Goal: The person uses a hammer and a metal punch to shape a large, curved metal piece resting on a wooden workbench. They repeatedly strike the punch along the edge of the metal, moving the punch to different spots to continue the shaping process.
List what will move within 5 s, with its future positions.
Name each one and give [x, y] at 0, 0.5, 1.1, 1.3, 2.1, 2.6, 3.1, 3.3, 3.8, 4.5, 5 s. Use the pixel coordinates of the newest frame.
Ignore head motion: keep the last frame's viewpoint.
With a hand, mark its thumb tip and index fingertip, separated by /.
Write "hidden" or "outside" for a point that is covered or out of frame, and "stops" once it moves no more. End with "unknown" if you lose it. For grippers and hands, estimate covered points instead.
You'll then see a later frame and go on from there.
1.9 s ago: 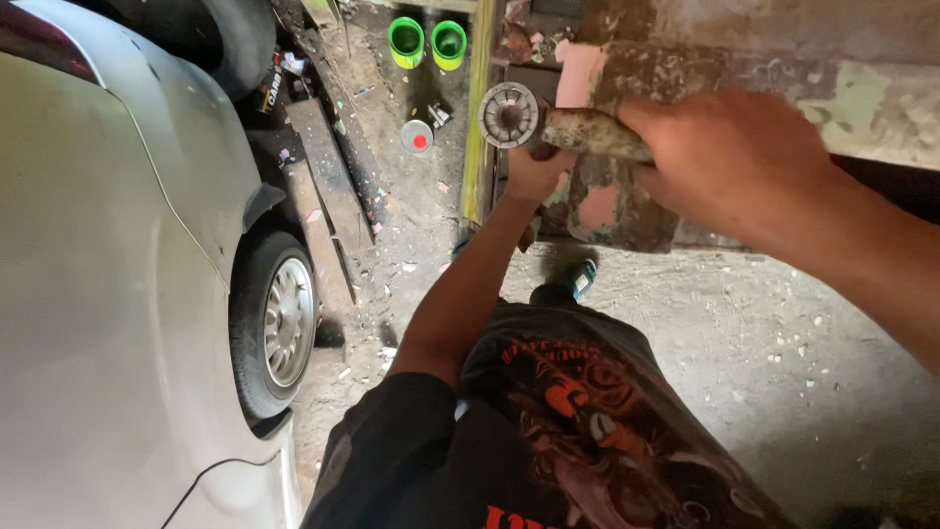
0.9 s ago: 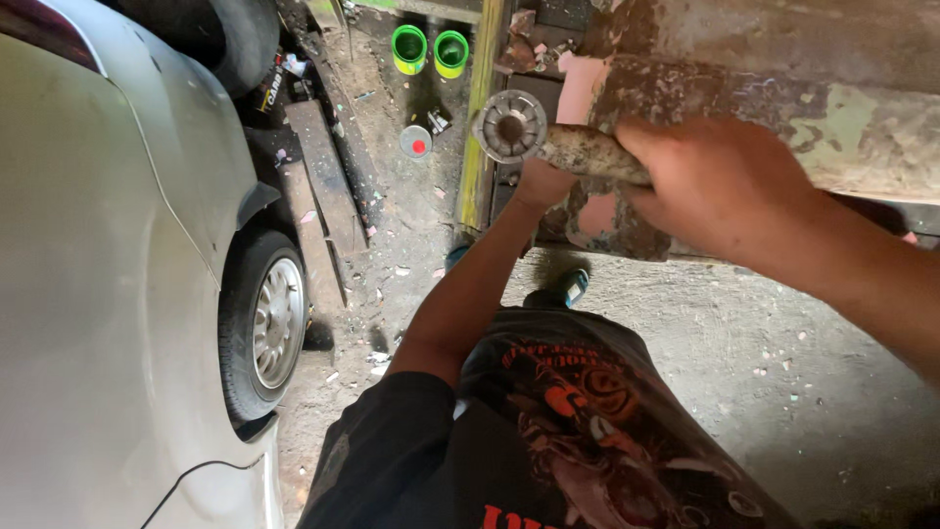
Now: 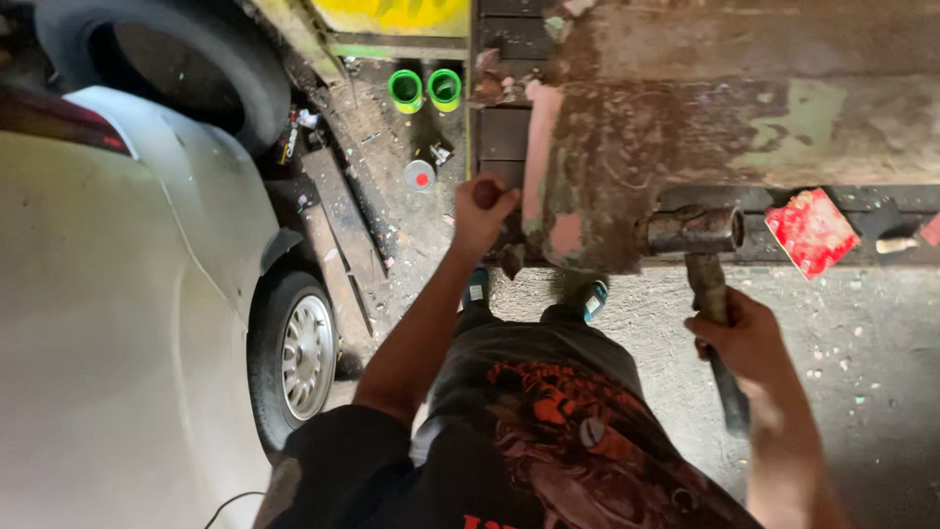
metal-headed hammer with black grip: [707, 279] [714, 308] [741, 260] [727, 248] [640, 109] [719, 169] [715, 272] [721, 294] [817, 378] [928, 421] outside
metal punch with dark red handle: [486, 194] [466, 179] [496, 100] [506, 89] [559, 96] [508, 90] [504, 159] [512, 171] [707, 204] [913, 278] outside
left hand: [517, 193]/[504, 194] [500, 173]/[485, 180] [530, 92]/[516, 92] [541, 83]/[526, 86] [596, 107]/[592, 85] [542, 84]/[531, 81] [531, 158]/[522, 159] [538, 174]/[529, 174] [714, 222]/[711, 199] [903, 297]/[925, 264] outside
right hand: [689, 324]/[694, 307] [692, 343]/[700, 333] [706, 302]/[716, 288] [693, 291]/[703, 276] [648, 155]/[662, 128] [697, 215]/[706, 199] [690, 308]/[694, 299] [701, 323]/[702, 314] [790, 401]/[792, 393] [902, 415]/[892, 425] outside

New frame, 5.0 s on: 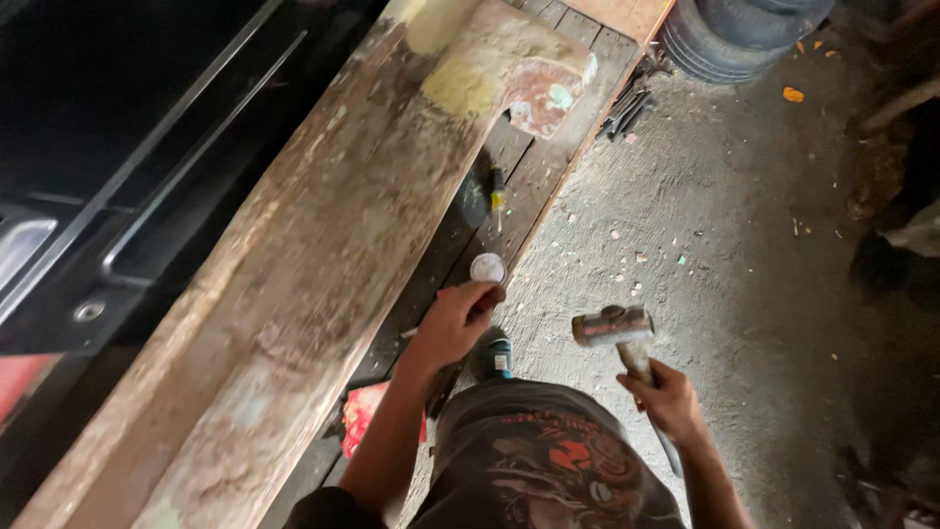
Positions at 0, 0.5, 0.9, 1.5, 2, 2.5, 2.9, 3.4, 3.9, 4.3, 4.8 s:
metal-headed hammer with black grip: [634, 360] [643, 247] [667, 166] [570, 65] [523, 54] [519, 60] [603, 9] [679, 12] [687, 13] [687, 25] [687, 24]
metal punch with dark red handle: [482, 304] [509, 226] [523, 185] [455, 145] [434, 145] [422, 153] [483, 137] [559, 33] [565, 10] outside [580, 12]
large curved metal panel: [323, 257] [323, 257] [323, 257] [323, 257] [314, 287] [351, 231] [472, 104] outside stops
left hand: [490, 313]/[494, 284] [516, 234]/[519, 211] [545, 185]/[536, 177] [472, 144]/[450, 145] [450, 141]/[447, 141] [432, 142]/[433, 151] [493, 124]/[484, 122] [573, 10]/[567, 25] outside/[576, 2] outside [598, 2]/[588, 21]
right hand: [621, 379]/[627, 376] [634, 267]/[637, 268] [662, 186]/[668, 191] [575, 96]/[572, 89] [531, 78]/[534, 77] [526, 84]/[536, 80] [621, 28]/[605, 31] [690, 36]/[680, 28] [701, 35]/[689, 28] [701, 48]/[690, 42] [701, 45]/[691, 41]

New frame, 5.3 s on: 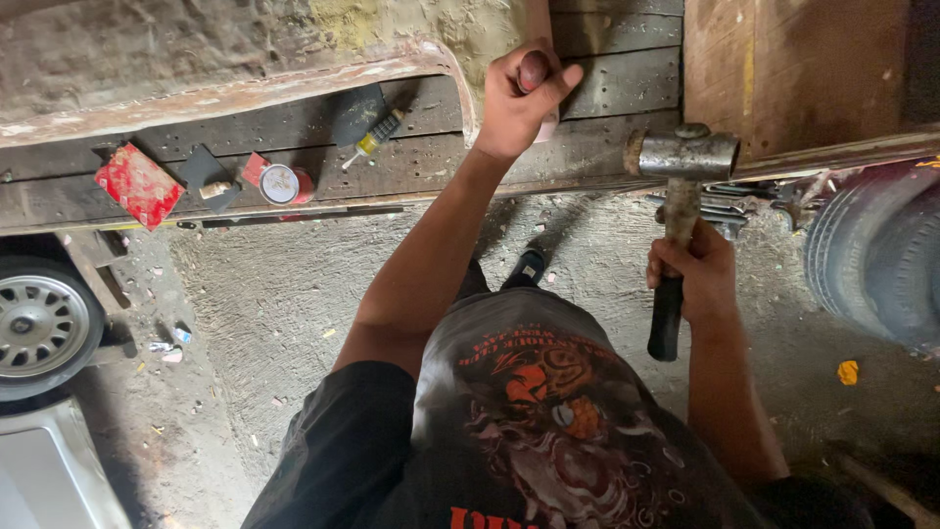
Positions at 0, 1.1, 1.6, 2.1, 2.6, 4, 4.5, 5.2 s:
metal-headed hammer with black grip: [680, 210] [740, 150] [738, 166] [679, 208] [688, 191] [690, 156] [698, 169] [704, 167]
metal punch with dark red handle: [532, 71] [542, 85] [548, 90] [571, 127] [566, 113] [537, 79] [542, 76] [511, 125]
left hand: [575, 75]/[548, 91] [575, 91]/[558, 95] [581, 92]/[562, 99] [611, 135]/[600, 122] [602, 128]/[602, 105] [567, 86]/[553, 90] [578, 77]/[559, 86] [553, 127]/[529, 133]
right hand: [659, 245]/[664, 226] [705, 199]/[714, 183] [704, 212]/[711, 191] [657, 234]/[680, 210] [667, 229]/[683, 203] [683, 197]/[677, 205] [693, 209]/[682, 209] [696, 205]/[686, 207]

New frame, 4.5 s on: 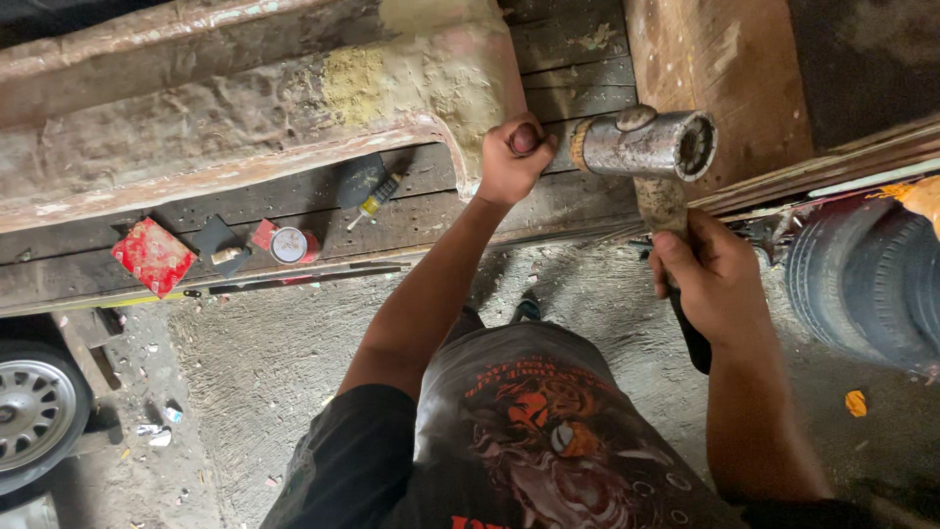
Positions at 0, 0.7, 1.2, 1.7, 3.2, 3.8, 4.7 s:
metal-headed hammer with black grip: [662, 203] [667, 202] [669, 206] [665, 204] [543, 350] [517, 323] [510, 317]
metal punch with dark red handle: [523, 140] [500, 180] [491, 180] [487, 208] [514, 237] [495, 225] [495, 226]
left hand: [553, 139]/[538, 147] [536, 180]/[516, 185] [468, 176]/[508, 181] [526, 206]/[504, 211] [536, 242]/[524, 235] [518, 223]/[504, 223] [522, 226]/[507, 225]
right hand: [663, 235]/[655, 238] [666, 233]/[658, 237] [669, 240]/[660, 232] [662, 236]/[655, 237] [540, 374]/[549, 334] [503, 351]/[530, 318] [508, 351]/[528, 319]

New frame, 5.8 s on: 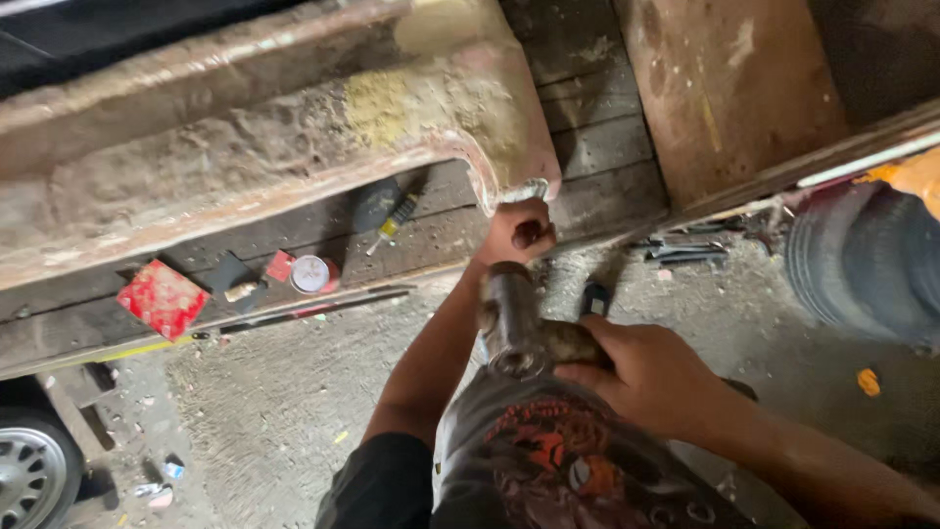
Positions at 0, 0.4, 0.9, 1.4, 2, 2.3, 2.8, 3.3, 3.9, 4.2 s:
metal-headed hammer with black grip: [566, 341] [563, 296] [585, 302] [680, 232] [741, 182] [740, 175] [719, 184] [611, 321] [604, 307] [598, 336]
metal punch with dark red handle: [527, 231] [526, 223] [511, 218] [550, 169] [543, 183] [531, 220] [541, 226] [543, 246] [541, 238] [545, 233]
left hand: [553, 232]/[540, 230] [542, 227]/[532, 225] [539, 216]/[526, 217] [576, 172]/[563, 169] [568, 171]/[558, 178] [555, 200]/[548, 207] [562, 213]/[555, 217] [569, 232]/[553, 237] [566, 223]/[553, 227] [568, 222]/[556, 223]
right hand: [559, 358]/[570, 324] [556, 330]/[581, 315] [585, 326]/[590, 301] [679, 254]/[676, 267] [747, 196]/[734, 208] [751, 188]/[747, 203] [732, 197]/[728, 216] [636, 348]/[627, 305] [611, 333]/[616, 290] [609, 358]/[601, 298]

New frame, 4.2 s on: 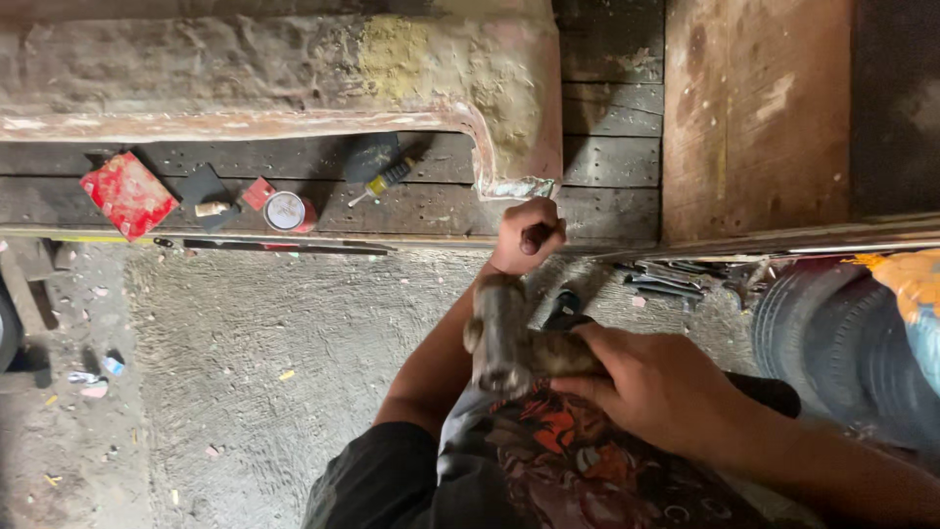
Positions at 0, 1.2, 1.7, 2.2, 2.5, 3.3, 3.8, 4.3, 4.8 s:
metal-headed hammer with black grip: [555, 353] [543, 333] [552, 279] [580, 295] [673, 271] [676, 211] [658, 217] [726, 206] [728, 216]
metal punch with dark red handle: [536, 234] [534, 221] [541, 214] [518, 211] [542, 189] [549, 170] [557, 169] [565, 167] [564, 149]
left hand: [561, 230]/[549, 227] [561, 210]/[549, 210] [507, 238]/[536, 212] [541, 211]/[538, 208] [569, 188]/[555, 191] [575, 174]/[564, 172] [599, 191]/[594, 179] [586, 172]/[575, 170] [593, 167]/[574, 148]
right hand: [558, 378]/[569, 316] [556, 360]/[543, 296] [566, 320]/[567, 272] [603, 336]/[595, 282] [668, 321]/[658, 288] [669, 252]/[667, 222] [663, 266]/[667, 229] [695, 244]/[696, 221] [700, 253]/[708, 247]

